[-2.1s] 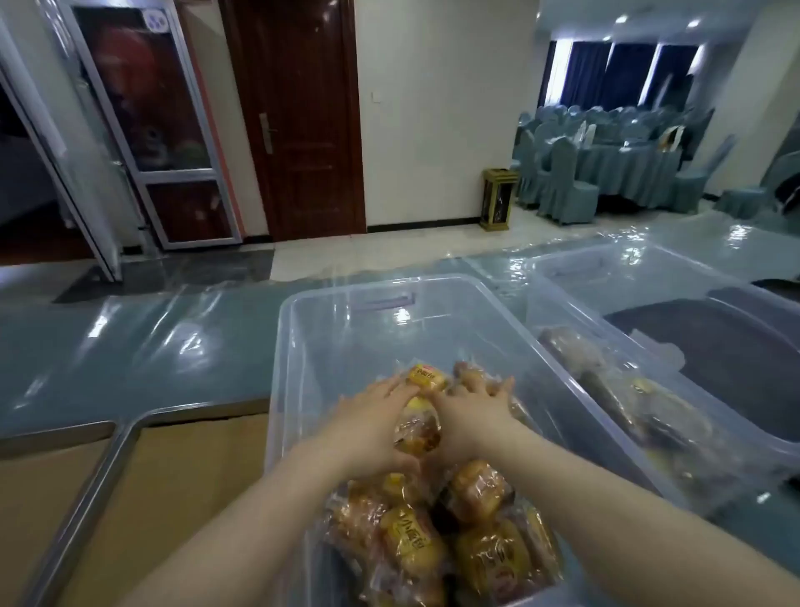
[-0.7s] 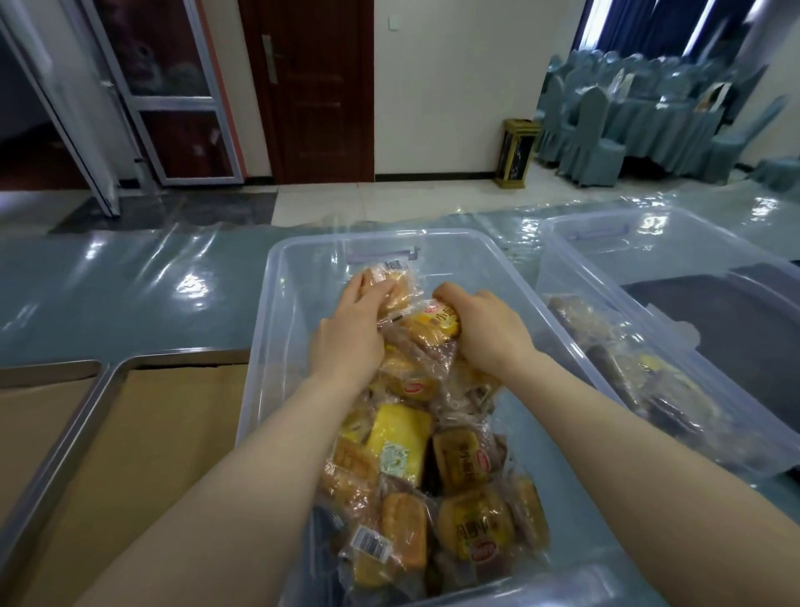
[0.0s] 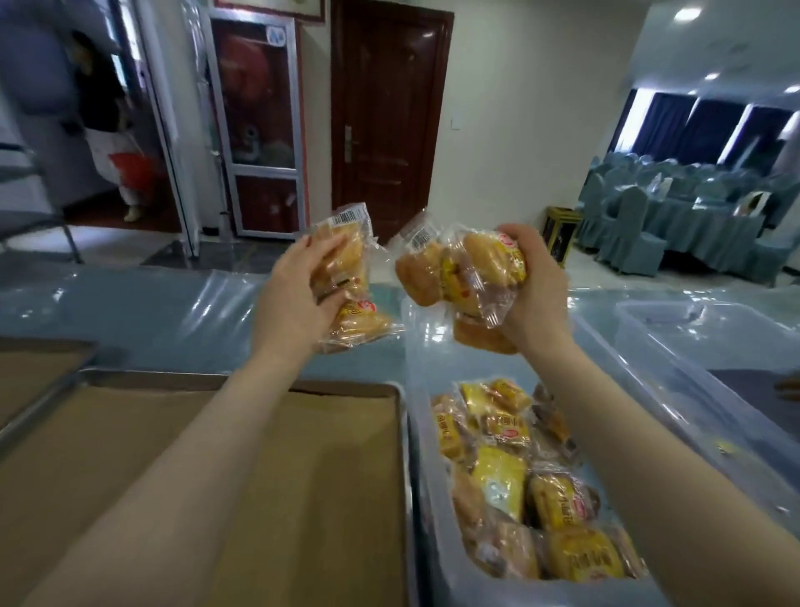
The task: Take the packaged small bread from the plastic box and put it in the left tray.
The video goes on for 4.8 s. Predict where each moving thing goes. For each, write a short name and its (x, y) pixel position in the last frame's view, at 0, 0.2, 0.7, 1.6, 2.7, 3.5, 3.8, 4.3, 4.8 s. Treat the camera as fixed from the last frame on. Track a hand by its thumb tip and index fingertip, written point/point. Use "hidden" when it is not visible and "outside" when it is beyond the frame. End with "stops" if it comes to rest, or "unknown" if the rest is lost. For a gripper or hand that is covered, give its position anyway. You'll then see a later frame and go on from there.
bunch of packaged small breads: (348, 282) (203, 291) outside outside hidden hidden hidden hidden hidden
bunch of packaged small breads: (465, 275) (265, 284) outside outside hidden hidden hidden hidden hidden
handful of packaged small breads: (505, 415) (505, 415) (505, 415) (505, 415) (505, 415) (505, 415) (505, 415) (495, 409) (516, 428)
left hand: (346, 295)/(342, 234) (187, 310)/(177, 240) outside outside outside/(56, 537) (472, 421)/(485, 368) (485, 401)/(496, 356) (482, 396)/(481, 358) (469, 503)/(483, 447)
right hand: (463, 274)/(489, 237) (278, 280)/(305, 235) outside outside outside (553, 474)/(559, 447) (553, 437)/(558, 410) (515, 413)/(522, 387) (525, 431)/(511, 409)

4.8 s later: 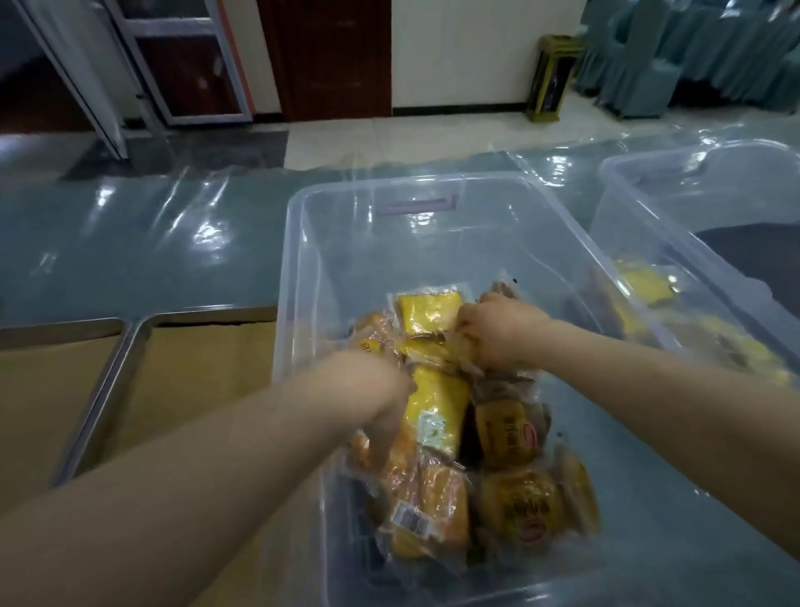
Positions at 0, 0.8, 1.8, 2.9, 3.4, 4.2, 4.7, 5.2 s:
packaged small bread: (371, 448) (401, 401) (75, 229) outside outside outside hidden hidden
handful of packaged small breads: (462, 344) (476, 341) (312, 272) outside outside outside hidden hidden
left hand: (382, 465)/(413, 381) (369, 386)/(398, 346) (198, 283)/(146, 190) outside outside outside outside (215, 518)/(241, 393)
right hand: (470, 350)/(457, 322) (465, 387)/(456, 326) (357, 250)/(320, 208) outside outside outside outside (373, 470)/(366, 420)

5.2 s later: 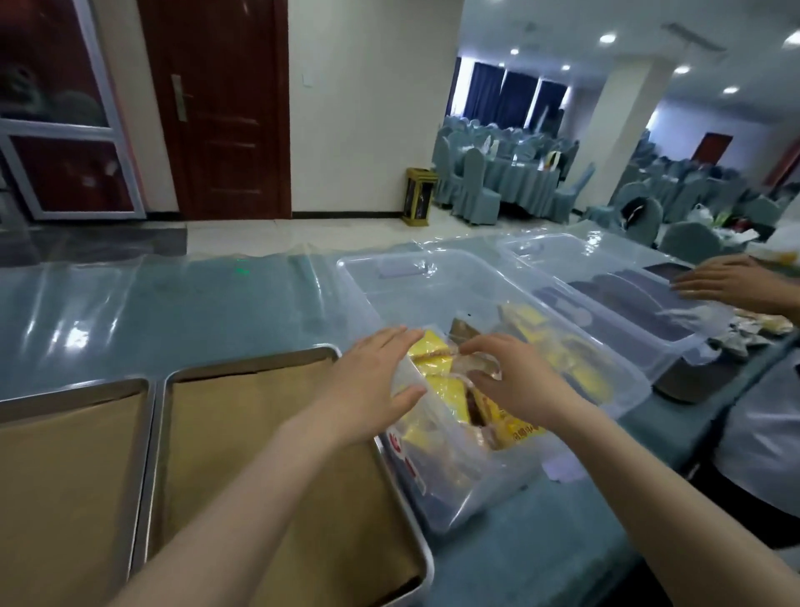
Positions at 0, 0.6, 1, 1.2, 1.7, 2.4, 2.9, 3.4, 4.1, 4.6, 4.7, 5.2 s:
packaged small bread with barcode: (478, 442) (478, 442) (478, 442) (478, 442) (494, 443) hidden hidden hidden (450, 341) (449, 265) (433, 259) outside
pair of packaged small breads: (535, 401) (535, 401) (525, 409) (516, 388) (522, 382) (534, 386) (542, 389) (534, 396) (517, 361) (534, 282) (532, 278) outside
left hand: (426, 379)/(428, 320) (457, 366)/(435, 323) (451, 375)/(428, 327) (448, 381)/(428, 331) (481, 442)/(475, 423) (456, 453)/(463, 436) (424, 391)/(435, 370) (428, 370)/(428, 359) (428, 351)/(428, 323) (422, 292)/(437, 231) (405, 291)/(421, 223) outside
right hand: (468, 371)/(457, 351) (499, 424)/(455, 376) (533, 445)/(480, 423) (501, 388)/(468, 382) (504, 419)/(462, 387) (486, 439)/(447, 399) (483, 401)/(453, 371) (543, 444)/(475, 434) (487, 387)/(459, 365) (480, 318)/(471, 270) (473, 311)/(464, 259) (96, 494)/(58, 370)

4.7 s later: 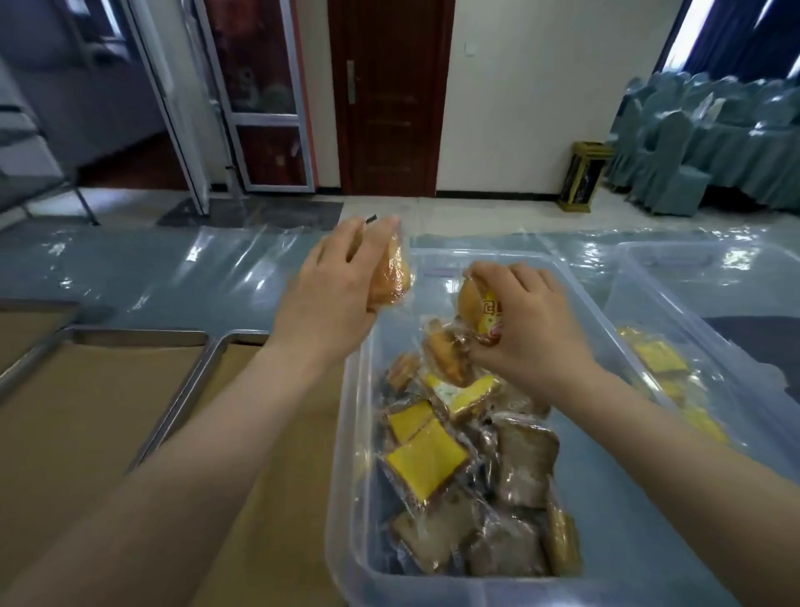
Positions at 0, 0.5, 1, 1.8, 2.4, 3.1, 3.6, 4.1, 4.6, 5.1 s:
packaged small bread with barcode: (389, 269) outside outside outside hidden hidden hidden hidden hidden hidden
pair of packaged small breads: (465, 328) outside outside outside hidden hidden hidden hidden hidden hidden
packaged small bread: (562, 542) (562, 542) (562, 542) (562, 542) (562, 542) (562, 542) (562, 542) (562, 542) (575, 551) (520, 490)
left hand: (370, 303)/(390, 217) outside outside outside outside outside/(28, 457) (278, 459)/(301, 401) (432, 413)/(431, 333) (427, 424)/(426, 339) (426, 423)/(427, 353)
right hand: (470, 345)/(469, 270) outside outside outside outside outside/(45, 482) (302, 465)/(296, 440) (462, 454)/(460, 421) (588, 568)/(540, 527) (513, 472)/(520, 468)

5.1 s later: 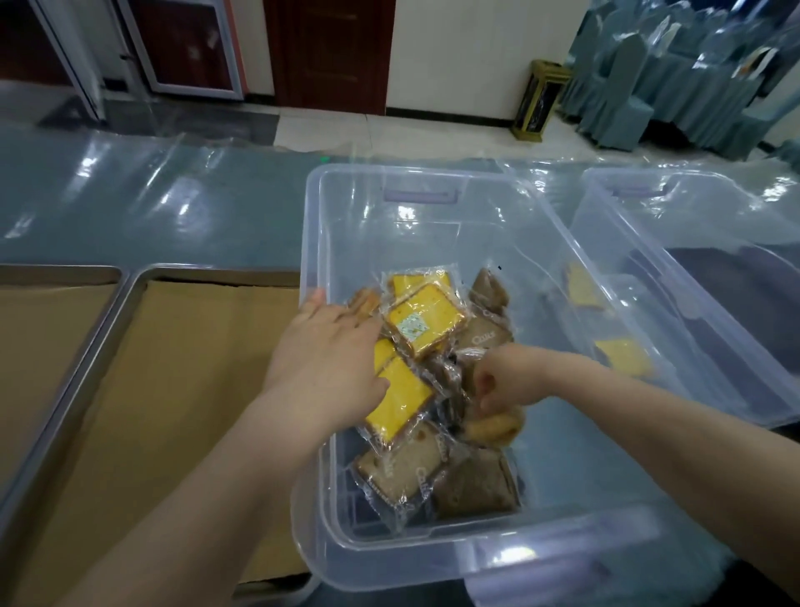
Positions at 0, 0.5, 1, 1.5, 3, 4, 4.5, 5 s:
packaged small bread with yellow label: (364, 303) (380, 295) (393, 290) (403, 285) (389, 228) outside outside outside
packaged small bread: (492, 426) (456, 325) (467, 353) (479, 321) (461, 236) outside outside outside
left hand: (398, 366)/(397, 289) (412, 290)/(407, 276) (387, 323)/(374, 306) (413, 286)/(406, 267) (402, 235)/(390, 141) outside outside outside
right hand: (480, 406)/(486, 401) (461, 379)/(455, 318) (470, 385)/(472, 342) (464, 334)/(482, 304) (456, 238)/(456, 226) outside outside outside

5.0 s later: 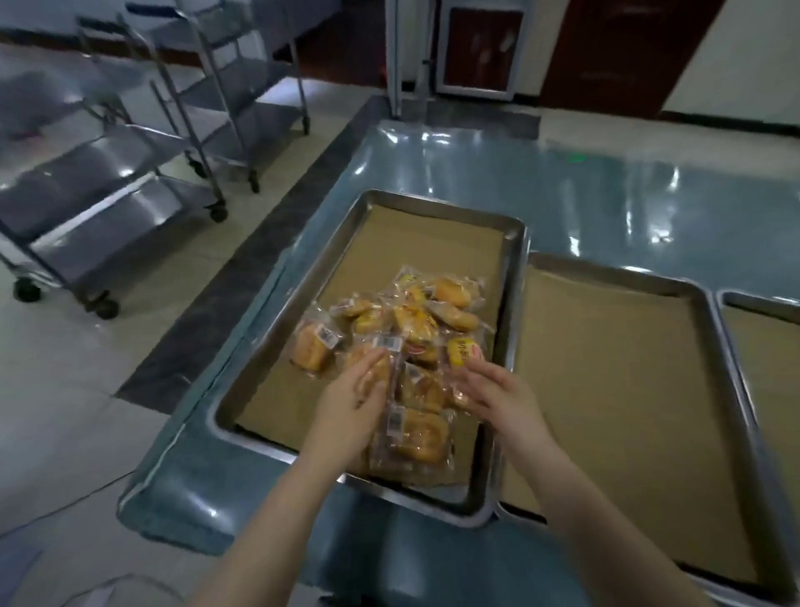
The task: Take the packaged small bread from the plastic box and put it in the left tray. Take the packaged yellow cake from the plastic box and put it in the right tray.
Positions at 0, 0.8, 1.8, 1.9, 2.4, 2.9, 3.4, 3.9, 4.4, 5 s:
left hand: (385, 379)/(393, 341) outside outside outside outside outside outside outside outside outside
right hand: (468, 376)/(464, 362) outside outside outside outside outside outside outside outside outside

